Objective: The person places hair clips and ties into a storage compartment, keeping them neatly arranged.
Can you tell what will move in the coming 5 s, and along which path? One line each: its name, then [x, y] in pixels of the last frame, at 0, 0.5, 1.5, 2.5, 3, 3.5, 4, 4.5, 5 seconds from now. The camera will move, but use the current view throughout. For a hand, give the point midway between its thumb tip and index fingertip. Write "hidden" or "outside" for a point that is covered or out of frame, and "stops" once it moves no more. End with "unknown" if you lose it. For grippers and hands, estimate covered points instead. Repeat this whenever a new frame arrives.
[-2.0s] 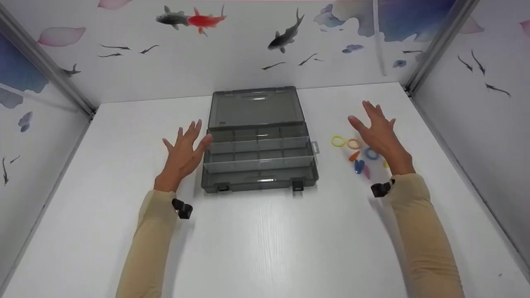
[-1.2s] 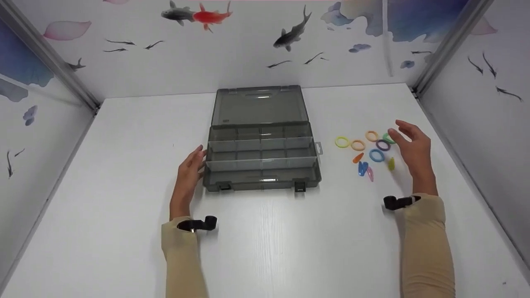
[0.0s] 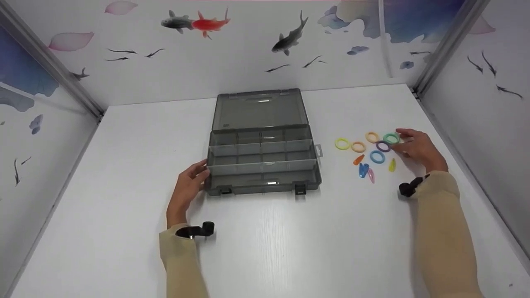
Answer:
green hair tie: [391, 139] [391, 138] [376, 121] [311, 112] [283, 115] [258, 122] [233, 132] [220, 136] [219, 137]
right hand: [395, 140] [390, 140] [377, 123] [314, 115] [286, 118] [262, 125] [238, 135] [226, 140] [224, 141]

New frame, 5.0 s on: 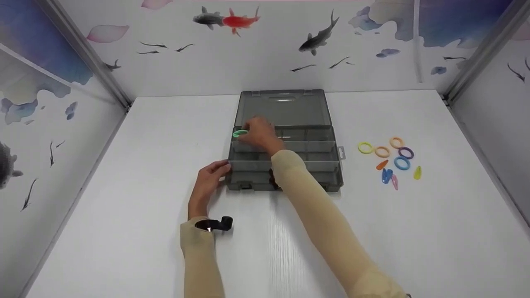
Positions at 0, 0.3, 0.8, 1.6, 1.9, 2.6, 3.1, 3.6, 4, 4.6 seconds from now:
green hair tie: [241, 133] [247, 143] stops
right hand: [246, 137] [246, 134] [253, 130] [300, 138] [321, 131] [380, 122] [375, 138] [371, 145] [369, 148] [368, 149]

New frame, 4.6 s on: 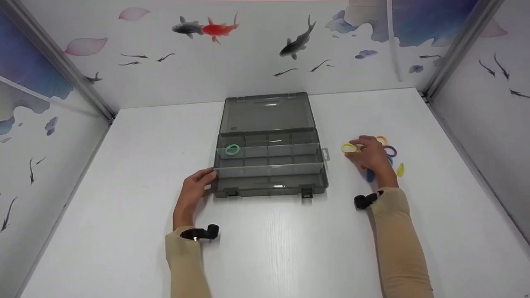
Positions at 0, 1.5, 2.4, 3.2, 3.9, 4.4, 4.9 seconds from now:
yellow hair tie: [349, 148] [341, 132] [309, 130] [261, 132] [245, 137] stops
right hand: [352, 149] [344, 133] [312, 133] [264, 134] [249, 140] stops

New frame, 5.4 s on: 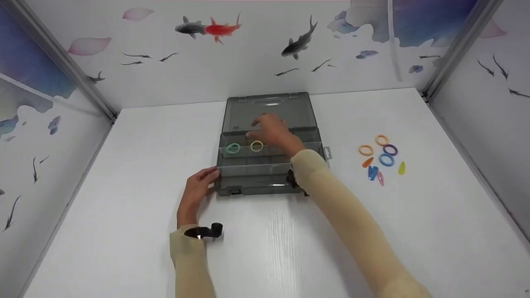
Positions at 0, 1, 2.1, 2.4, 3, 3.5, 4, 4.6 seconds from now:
light orange hair tie: [382, 140] [382, 140] [382, 140] [383, 139] [380, 137] [358, 113] [328, 108] [285, 116]
right hand: [254, 133] [313, 138] [381, 136] [383, 140] [381, 139] [361, 118] [331, 111] [289, 120]

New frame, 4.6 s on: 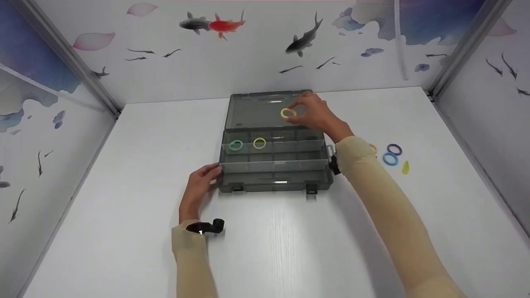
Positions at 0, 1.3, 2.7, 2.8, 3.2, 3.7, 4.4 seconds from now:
light orange hair tie: [288, 113] [271, 137] [267, 143] stops
right hand: [292, 118] [276, 139] [270, 142] [270, 143] [273, 138] [286, 142] [333, 128]

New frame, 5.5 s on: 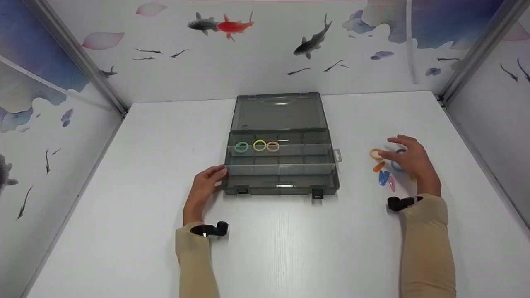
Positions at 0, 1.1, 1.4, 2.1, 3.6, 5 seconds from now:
orange hair tie: [378, 154] [378, 154] [378, 154] [377, 154] [358, 138] [302, 125]
right hand: [386, 147] [381, 155] [381, 154] [379, 154] [364, 141] [307, 129]

